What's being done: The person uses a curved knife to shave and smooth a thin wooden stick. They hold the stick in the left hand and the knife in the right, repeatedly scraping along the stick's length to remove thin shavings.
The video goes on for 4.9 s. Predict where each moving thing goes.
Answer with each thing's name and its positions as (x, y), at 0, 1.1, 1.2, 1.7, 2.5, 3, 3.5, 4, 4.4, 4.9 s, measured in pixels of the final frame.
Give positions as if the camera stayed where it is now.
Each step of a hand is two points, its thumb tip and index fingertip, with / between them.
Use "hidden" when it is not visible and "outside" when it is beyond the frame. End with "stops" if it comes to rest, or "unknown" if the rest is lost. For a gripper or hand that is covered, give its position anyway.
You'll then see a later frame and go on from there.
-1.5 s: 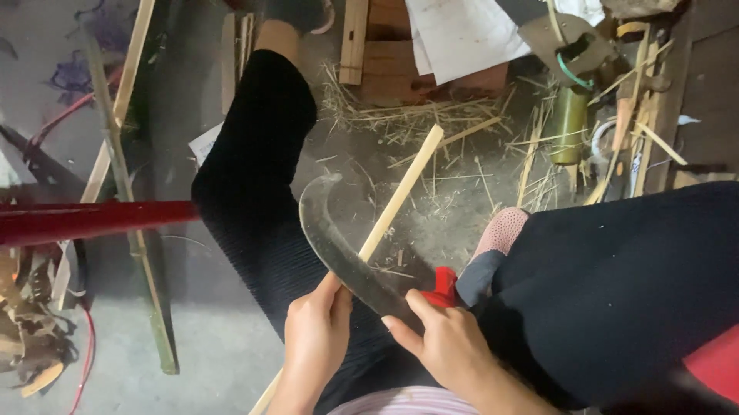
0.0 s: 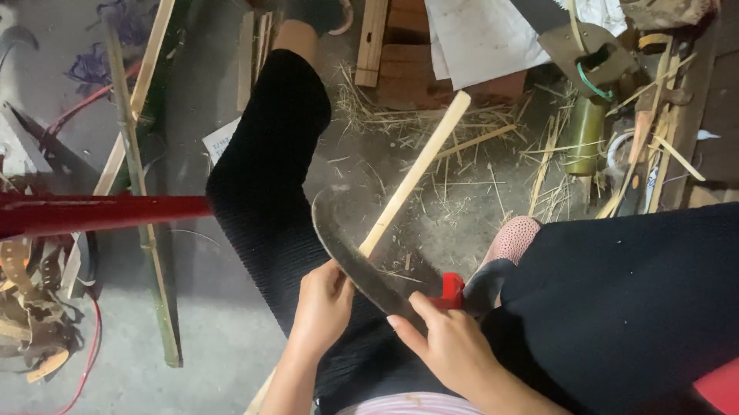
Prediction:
curved knife with wooden handle: (372, 285) (368, 284) (376, 272) (404, 246) (413, 254) (406, 264) (488, 220) (391, 259) (478, 218) (446, 220)
thin pale bamboo stick: (356, 261) (347, 261) (347, 269) (332, 279) (339, 273) (325, 278) (304, 264) (309, 261) (296, 289) (292, 263)
left hand: (352, 272)/(359, 286) (339, 272)/(351, 289) (344, 277)/(355, 282) (331, 284)/(348, 289) (335, 283)/(351, 289) (318, 290)/(336, 298) (313, 255)/(322, 231) (334, 242)/(337, 235) (299, 292)/(306, 287) (305, 238)/(311, 232)
right hand: (393, 323)/(414, 311) (394, 318)/(413, 310) (398, 309)/(423, 308) (413, 283)/(433, 293) (415, 290)/(429, 273) (406, 294)/(429, 310) (510, 234)/(499, 269) (428, 296)/(429, 292) (489, 228)/(484, 249) (475, 231)/(477, 270)

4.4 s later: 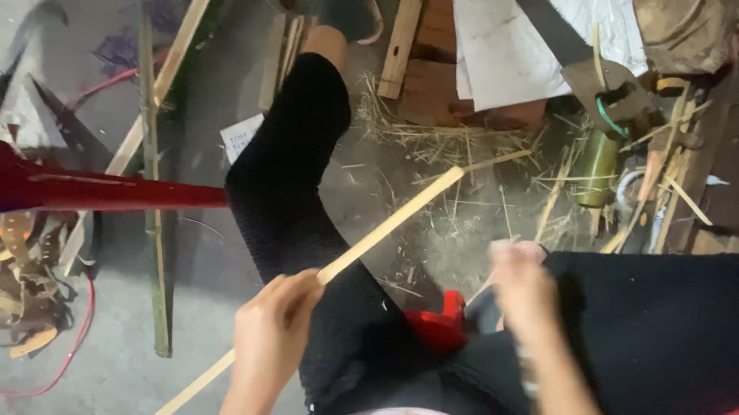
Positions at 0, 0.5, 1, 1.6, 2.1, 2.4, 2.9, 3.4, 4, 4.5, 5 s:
curved knife with wooden handle: (505, 236) (476, 235) (445, 190) (447, 210) (457, 236) stops
thin pale bamboo stick: (309, 288) (307, 262) (320, 245) (320, 254) (307, 249) (302, 251) (340, 266) (357, 259) (391, 271) (376, 262) (372, 248)
left hand: (312, 291)/(320, 287) (324, 238)/(329, 233) (332, 233)/(335, 224) (341, 237)/(341, 222) (325, 234)/(322, 222) (321, 231)/(319, 221) (369, 251)/(372, 237) (367, 240)/(381, 252) (401, 260)/(416, 270) (389, 248)/(396, 247) (387, 244)/(380, 219)
right hand: (503, 248)/(495, 268) (490, 249)/(488, 288) (442, 202)/(453, 228) (441, 229)/(460, 238) (401, 229)/(411, 215) (362, 293)/(362, 268) (402, 216)/(396, 223) (475, 196)/(479, 188) (422, 217)/(430, 212) (473, 200)/(484, 198) (435, 207)/(414, 224)

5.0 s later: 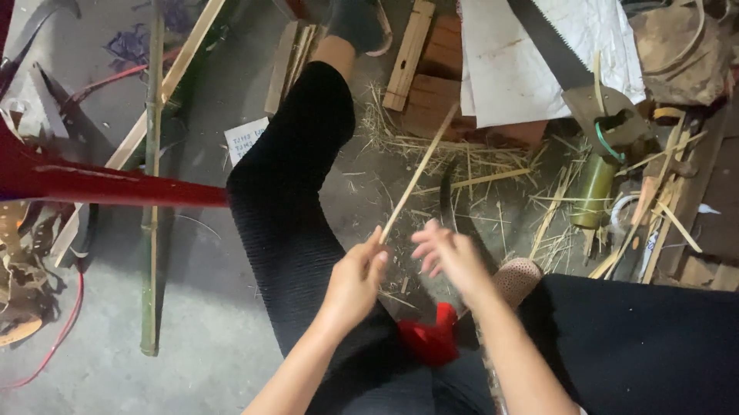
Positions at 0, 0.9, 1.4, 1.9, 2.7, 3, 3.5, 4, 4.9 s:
curved knife with wooden handle: (447, 207) (447, 207) (447, 207) (447, 207) (449, 241) (524, 266) (474, 280) (400, 281) (420, 281)
thin pale bamboo stick: (369, 259) (399, 204) (446, 194) (427, 228) (358, 210) (365, 226) (377, 240) (412, 238) (342, 199)
left hand: (385, 256)/(379, 231) (253, 269)/(185, 248) (358, 278)/(306, 234) (405, 238)/(392, 204) (342, 238)/(361, 251) (352, 238)/(355, 265) (368, 247)/(358, 268) (380, 263)/(391, 279) (343, 212)/(347, 238)
right hand: (434, 222)/(412, 238) (491, 204)/(473, 200) (508, 200)/(492, 193) (492, 208)/(469, 206) (443, 254)/(461, 245) (496, 399)/(464, 363) (455, 321)/(441, 284) (405, 326)/(422, 291) (419, 326)/(445, 298)

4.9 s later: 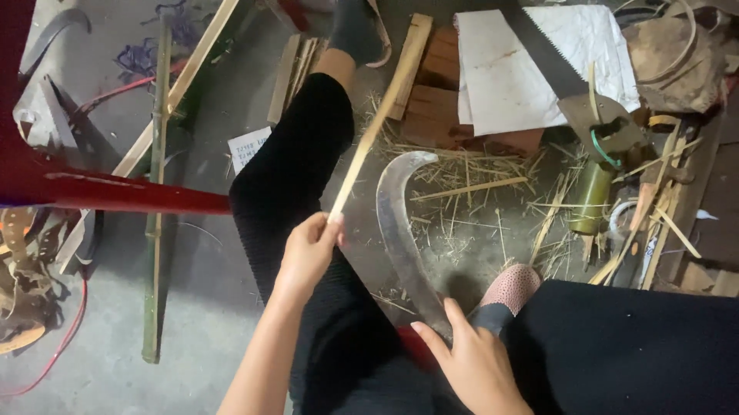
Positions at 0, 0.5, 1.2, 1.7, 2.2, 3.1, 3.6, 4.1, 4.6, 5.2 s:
curved knife with wooden handle: (418, 286) (426, 303) (422, 305) (422, 302) (419, 300) (508, 261) (482, 307) (483, 332) (452, 297) (429, 287)
thin pale bamboo stick: (341, 205) (377, 176) (376, 183) (389, 172) (386, 171) (363, 226) (315, 252) (335, 226) (367, 253) (375, 255)
left hand: (341, 218)/(346, 243) (392, 223)/(380, 232) (390, 232)/(381, 234) (391, 231)/(382, 233) (388, 232)/(379, 234) (359, 242)/(374, 225) (328, 270)/(367, 246) (371, 244)/(385, 256) (380, 259)/(377, 235) (326, 278)/(340, 248)
right hand: (417, 330)/(443, 303) (439, 298)/(437, 283) (426, 219)/(430, 219) (410, 227)/(415, 220) (453, 226)/(436, 247) (509, 284)/(472, 269) (465, 314)/(447, 288) (471, 330)/(464, 368) (446, 310)/(437, 313) (438, 306)/(423, 267)

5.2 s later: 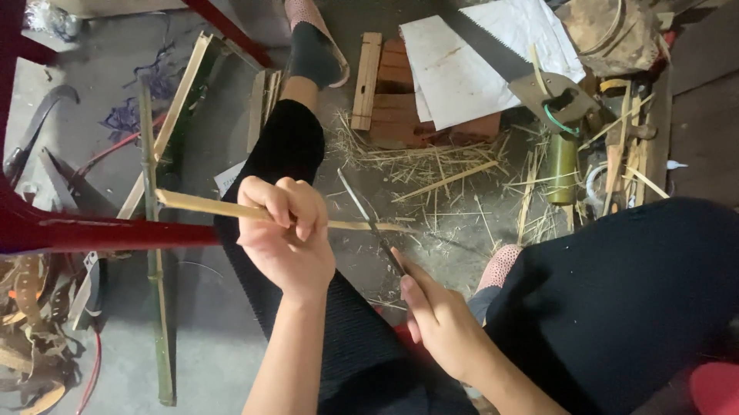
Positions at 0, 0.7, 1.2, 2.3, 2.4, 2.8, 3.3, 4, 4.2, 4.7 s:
curved knife with wooden handle: (395, 263) (342, 286) (366, 266) (346, 299) (344, 301) (344, 302) (359, 295) (372, 285) (355, 300) (359, 300)
thin pale bamboo stick: (306, 220) (379, 241) (436, 193) (433, 153) (433, 155) (404, 151) (391, 136) (418, 194) (430, 159) (434, 148)
left hand: (250, 234)/(283, 224) (211, 275)/(259, 271) (299, 294)/(305, 278) (323, 290)/(354, 283) (325, 292)/(349, 277) (301, 282)/(305, 296) (316, 285)/(328, 293) (317, 311)/(331, 329) (313, 303)/(329, 321) (309, 304)/(334, 309)
right hand: (405, 279)/(393, 249) (344, 309)/(347, 254) (363, 281)/(363, 238) (348, 333)/(367, 266) (347, 339)/(365, 266) (347, 337)/(364, 272) (364, 327)/(376, 284) (377, 319)/(391, 291) (349, 347)/(358, 311) (357, 337)/(380, 321)

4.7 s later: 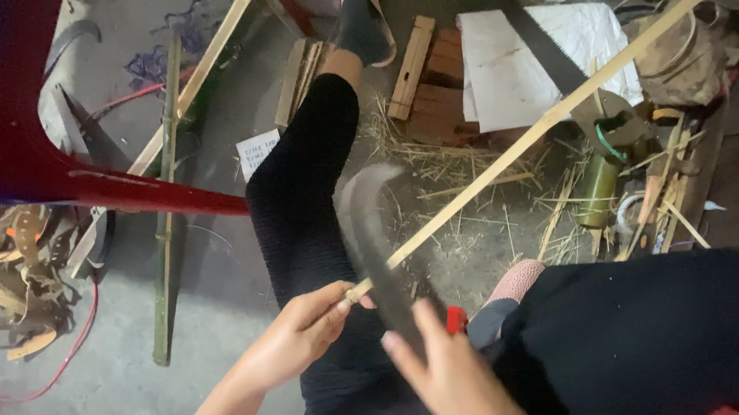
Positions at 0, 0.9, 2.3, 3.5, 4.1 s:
curved knife with wooden handle: (391, 300) (367, 289) (369, 284) (453, 255) (447, 255)
thin pale bamboo stick: (508, 158) (493, 147) (417, 175) (485, 206) (483, 193)
left hand: (348, 300)/(371, 308) (321, 290)/(342, 308) (335, 243)/(345, 257) (354, 286)/(368, 301) (352, 280)/(366, 295)
right hand: (389, 339)/(410, 325) (374, 342)/(396, 333) (369, 312)/(385, 278) (446, 281)/(487, 220) (446, 275)/(479, 224)

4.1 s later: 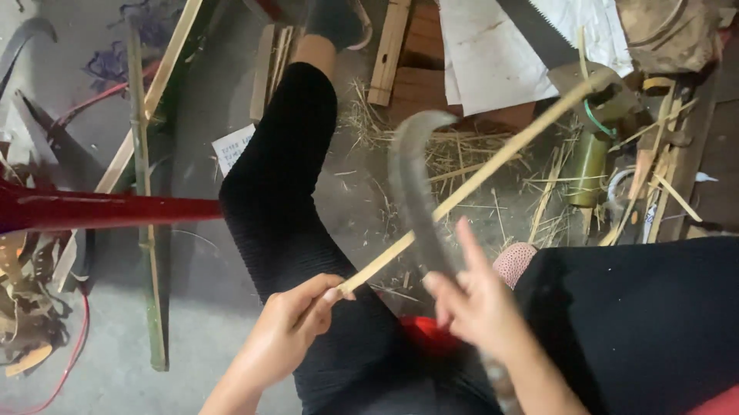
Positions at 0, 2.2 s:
thin pale bamboo stick: (464, 191) (528, 153)
left hand: (333, 293)/(350, 306) (376, 245)/(374, 226)
right hand: (431, 279)/(464, 221) (440, 272)/(445, 223)

